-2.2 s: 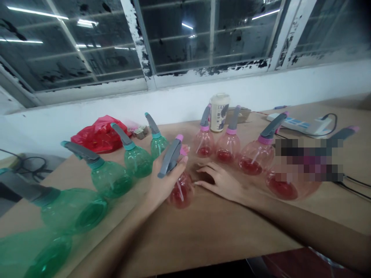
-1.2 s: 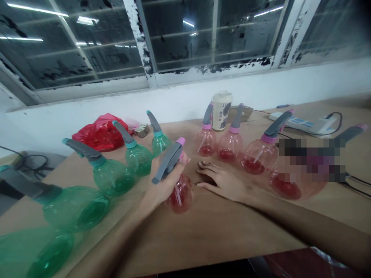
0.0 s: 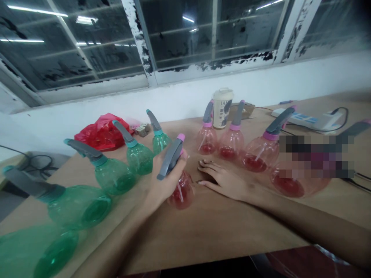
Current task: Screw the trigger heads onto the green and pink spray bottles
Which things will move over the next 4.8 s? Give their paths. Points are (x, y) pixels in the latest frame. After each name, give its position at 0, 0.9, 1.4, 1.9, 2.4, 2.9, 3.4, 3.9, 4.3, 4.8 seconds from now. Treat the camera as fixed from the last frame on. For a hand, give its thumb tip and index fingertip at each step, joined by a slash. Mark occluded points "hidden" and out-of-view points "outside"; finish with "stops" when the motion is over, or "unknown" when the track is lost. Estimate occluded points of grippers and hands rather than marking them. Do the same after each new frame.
pink spray bottle with grey trigger head: (179, 182) (179, 182) (179, 181) (179, 179) (179, 178) (180, 179) (181, 180) (188, 170) (192, 150) (192, 138)
left hand: (185, 156)/(185, 159) (185, 155)/(185, 145) (185, 156)/(186, 148) (187, 154)/(185, 153) (185, 154)/(186, 147) (185, 154)/(185, 149) (186, 152)/(184, 155) (186, 147)/(186, 138) (185, 130)/(186, 126) (186, 118)/(185, 115)

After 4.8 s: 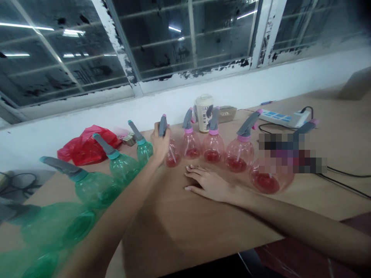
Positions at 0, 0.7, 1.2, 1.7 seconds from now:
left hand: (168, 127)/(168, 124) (170, 129)/(156, 117) (176, 144)/(154, 127) (198, 145)/(193, 133)

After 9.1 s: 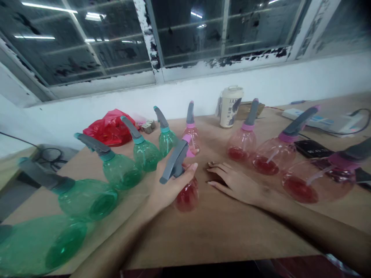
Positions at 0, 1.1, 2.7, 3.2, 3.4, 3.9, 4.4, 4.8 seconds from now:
pink spray bottle with grey trigger head: (184, 185) hidden (194, 178) (198, 176) (197, 177) (199, 170) (216, 145) (219, 138)
right hand: (211, 184)/(207, 171) (211, 184)/(207, 171) (212, 184)/(207, 172) (211, 183)/(207, 170) (211, 183)/(207, 171) (226, 196)/(220, 178) (261, 222)/(250, 196) (259, 217)/(249, 195)

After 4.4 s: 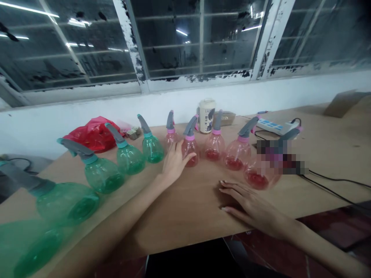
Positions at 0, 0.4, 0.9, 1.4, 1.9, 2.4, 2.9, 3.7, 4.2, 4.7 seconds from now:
pink spray bottle with grey trigger head: (190, 148) (193, 143) (192, 138) stops
pink spray bottle with grey trigger head: (215, 142) (215, 142) (215, 142) (215, 142) (215, 142) (216, 140) (216, 144) (190, 169) (177, 177) (161, 186)
pink spray bottle with grey trigger head: (264, 167) (264, 167) (264, 167) (264, 167) (264, 167) (264, 167) (264, 167) (268, 166) (278, 173) (278, 173)
left hand: (195, 154)/(184, 140) (197, 147)/(187, 135) (209, 148)/(206, 136) (197, 157)/(207, 149) (197, 150)/(204, 146) (216, 142)/(209, 129) (223, 143)/(213, 133) (197, 172)/(186, 156) (180, 181)/(170, 167) (162, 193)/(152, 177)
right hand: (227, 210)/(220, 190) (226, 206)/(219, 189) (225, 205)/(219, 188) (225, 205)/(219, 188) (225, 204)/(219, 188) (225, 204)/(219, 188) (226, 201)/(219, 183) (255, 179)/(282, 160) (293, 193)/(328, 171) (237, 172)/(256, 154)

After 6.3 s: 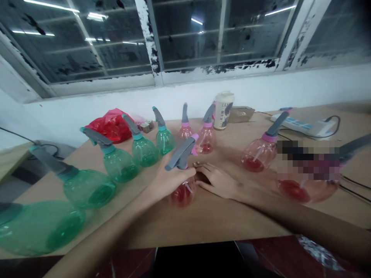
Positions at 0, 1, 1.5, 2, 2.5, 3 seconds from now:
pink spray bottle with grey trigger head: (183, 182) (190, 174) (184, 171) (180, 168) (181, 168) hidden
left hand: (190, 168)/(186, 164) (201, 153)/(197, 150) unknown
right hand: (197, 183)/(194, 172) (202, 174)/(201, 164) (204, 171)/(206, 161) stops

